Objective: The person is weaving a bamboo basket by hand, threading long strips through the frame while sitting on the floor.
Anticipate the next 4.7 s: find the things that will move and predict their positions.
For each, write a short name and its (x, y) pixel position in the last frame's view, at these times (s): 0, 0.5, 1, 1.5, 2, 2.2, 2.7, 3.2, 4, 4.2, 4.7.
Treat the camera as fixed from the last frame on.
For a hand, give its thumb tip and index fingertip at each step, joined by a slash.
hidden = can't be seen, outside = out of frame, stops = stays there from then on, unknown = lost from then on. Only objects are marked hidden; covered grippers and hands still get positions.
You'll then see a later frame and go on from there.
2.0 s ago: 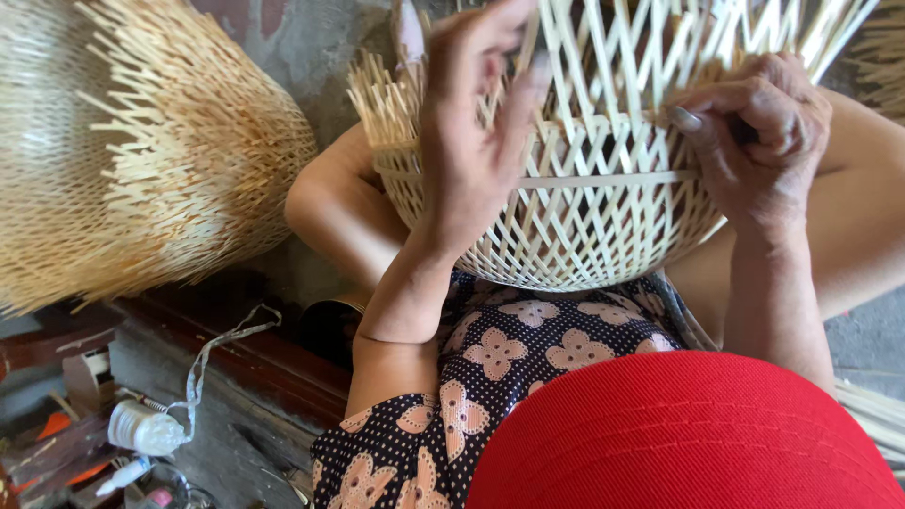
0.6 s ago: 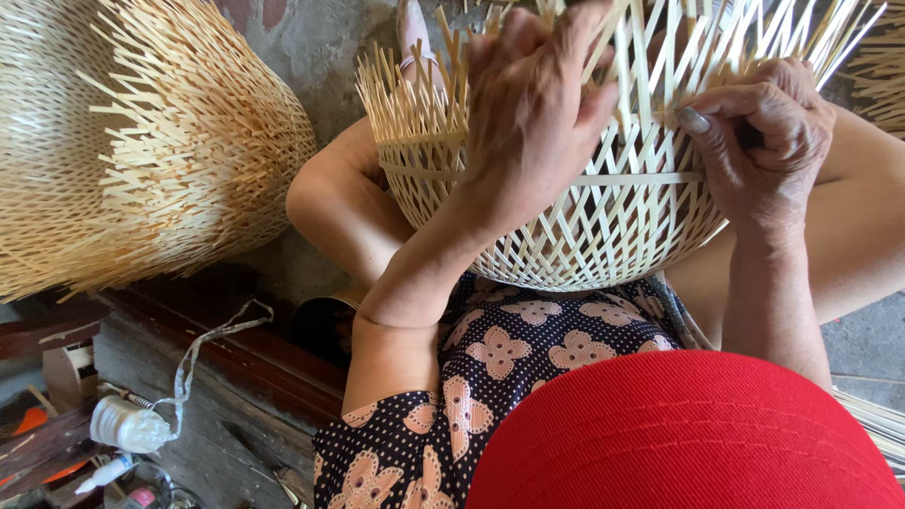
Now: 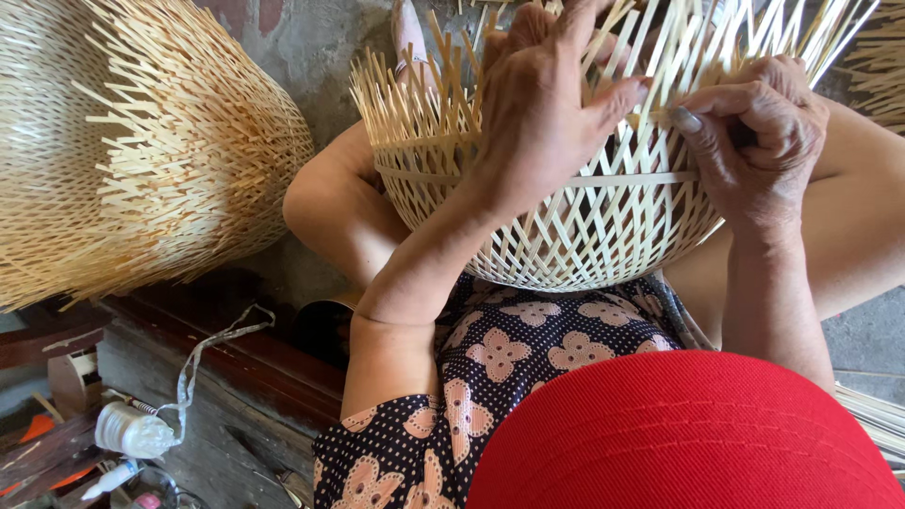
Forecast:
bowl-shaped woven bamboo basket: (580, 163) (589, 158) (578, 161) (578, 157) (562, 153) (562, 149) (565, 155) (550, 163) (557, 164) (565, 167) (554, 165)
left hand: (642, 76)/outside (643, 71)/outside (655, 78)/outside (618, 130)/(550, 40) (607, 166)/(568, 95) (572, 160)/(531, 101) (349, 150)/(408, 130) (375, 121)/(419, 101) (582, 185)/(574, 134) (586, 183)/(578, 138) (579, 179)/(571, 138)
right hand: (672, 114)/(687, 116) (662, 118)/(680, 112) (658, 119)/(680, 111) (666, 116)/(683, 113) (677, 102)/(694, 105) (819, 112)/(837, 71) (806, 102)/(774, 77) (804, 112)/(769, 55) (777, 129)/(785, 115) (683, 157)/(694, 130) (673, 145)/(683, 108)

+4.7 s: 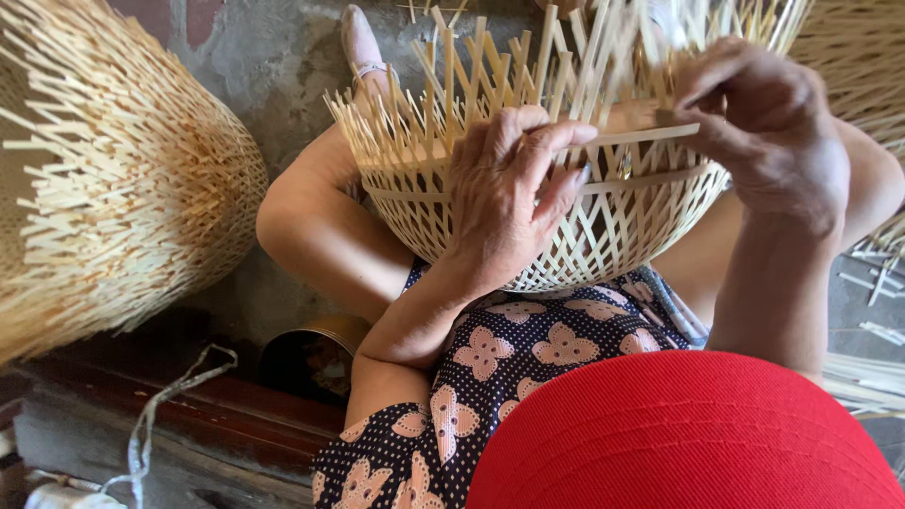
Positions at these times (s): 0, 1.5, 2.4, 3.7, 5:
left hand: (584, 168)/(581, 126) (578, 169)/(574, 132) (567, 155)/(579, 127) (579, 152)/(575, 126) (591, 124)/(568, 123)
right hand: (678, 128)/(690, 90) (601, 161)/(611, 109) (598, 136)/(626, 96) (607, 158)/(661, 168) (676, 93)/(682, 101)

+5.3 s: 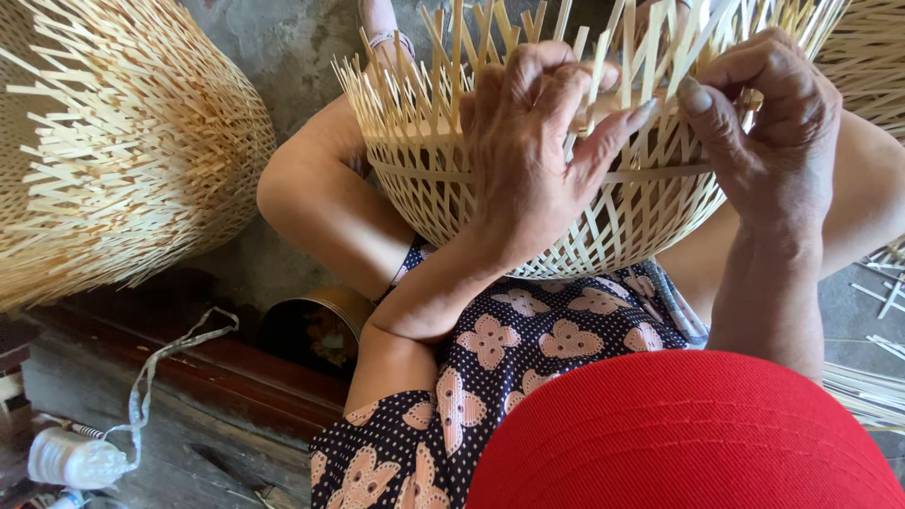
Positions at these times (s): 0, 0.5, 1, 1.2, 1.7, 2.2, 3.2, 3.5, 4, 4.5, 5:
bowl-shaped woven bamboo basket: (568, 148) (578, 139) (589, 136) (586, 136) (579, 142) (576, 140) (579, 143) (581, 141) (582, 142) (598, 138) (586, 144)
left hand: (632, 122)/(595, 89) (648, 103)/(608, 82) (632, 82)/(588, 8) (631, 176)/(582, 76) (587, 131)/(559, 82) (588, 77)/(575, 67) (652, 62)/(647, 8) (631, 71)/(627, 55) (668, 80)/outside (637, 177)/(640, 94) (450, 161)/(336, 58)
right hand: (688, 94)/(702, 104) (674, 100)/(694, 104) (675, 109)/(694, 98) (680, 111)/(701, 110) (677, 106)/(702, 109) (674, 105)/(702, 111) (670, 109)/(698, 112) (663, 114)/(693, 111) (664, 110)/(692, 109) (889, 79)/(884, 72) (804, 72)/(779, 37)

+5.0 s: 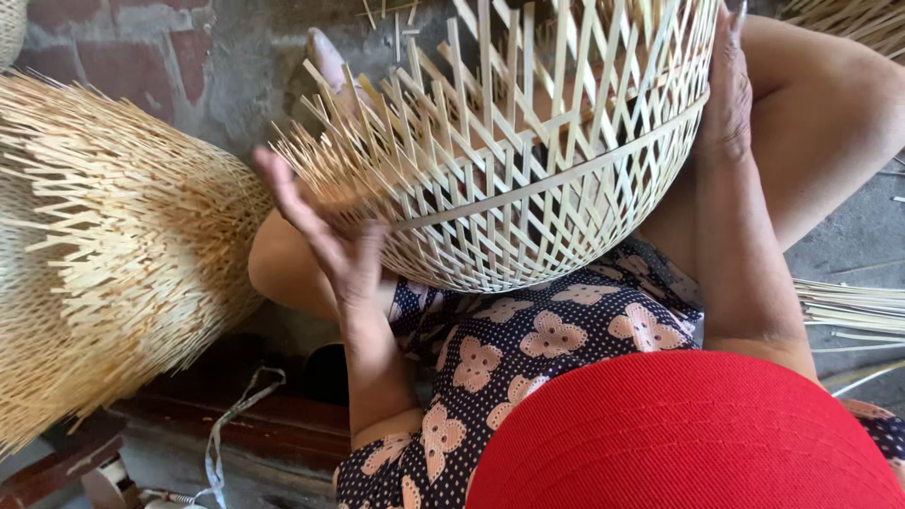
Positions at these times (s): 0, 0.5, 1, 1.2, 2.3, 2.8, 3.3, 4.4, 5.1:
bowl-shaped woven bamboo basket: (516, 158) (526, 165) (522, 163) (526, 163) (510, 139) (544, 118) (548, 131) (500, 156) (489, 148)
long bamboo strip: hidden hidden hidden hidden hidden hidden hidden (649, 109) (619, 83)
left hand: (376, 219)/(254, 161) (297, 200)/(344, 158) (453, 257)/(392, 204) (523, 214)/(481, 159) (459, 226)/(396, 177) (472, 213)/(407, 157) (468, 225)/(403, 166) (555, 193)/(515, 135) (558, 191)/(483, 118)
right hand: (730, 23)/outside (778, 47)/(741, 23) (787, 53)/(733, 21) (770, 61)/(730, 29) outside unknown

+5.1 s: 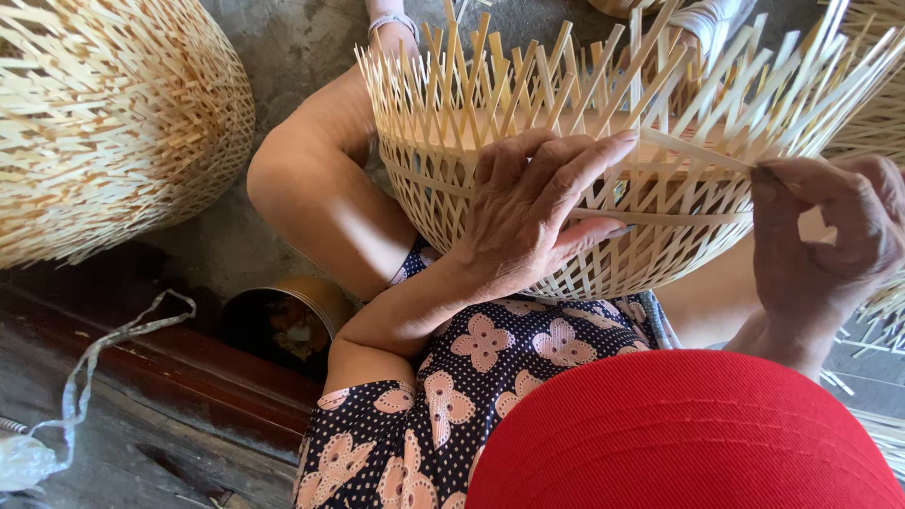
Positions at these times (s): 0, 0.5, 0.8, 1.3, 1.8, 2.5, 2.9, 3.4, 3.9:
bowl-shaped woven bamboo basket: (587, 170) (586, 169) (588, 170) (581, 167) (583, 166) (587, 166) (600, 162) (683, 132) (633, 145)
long bamboo strip: (714, 157) (704, 170) (709, 172) (725, 147) (709, 172) (707, 163) (793, 163) (793, 124) (825, 152)
small glue bottle with red nozzle: (741, 305) (741, 305) (741, 305) (741, 305) (741, 305) (741, 305) (741, 305) (741, 305) (848, 294)
left hand: (621, 233)/(618, 141) (621, 228)/(617, 140) (625, 227)/(625, 138) (624, 229)/(618, 141) (621, 225)/(621, 141) (619, 230)/(634, 152) (611, 208)/(618, 130) (621, 196)/(603, 103) (581, 205)/(576, 126)
right hand: (759, 197)/(770, 186) (724, 186)/(738, 183) (728, 176)/(744, 173) (757, 165)/(777, 162) (722, 177)/(739, 178) (721, 159)/(735, 160) (819, 195)/(844, 185) (745, 291)/(799, 277) (797, 284)/(794, 297)

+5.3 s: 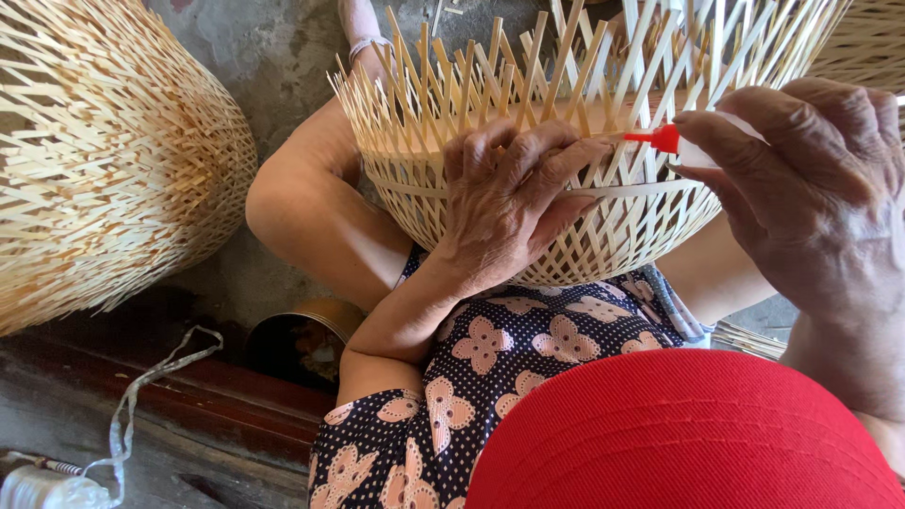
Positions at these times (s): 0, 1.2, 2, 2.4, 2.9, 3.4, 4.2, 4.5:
long bamboo strip: (636, 137) (777, 124) (789, 126) (779, 103) (764, 75) (761, 110) (763, 124) (737, 173)
right hand: (676, 173)/(690, 117) (730, 227)/(751, 216) (665, 135)/(681, 100) (667, 140)/(690, 116) (637, 125)/(650, 107) (646, 138)/(670, 112) (682, 141)/(713, 126) (699, 140)/(723, 135)

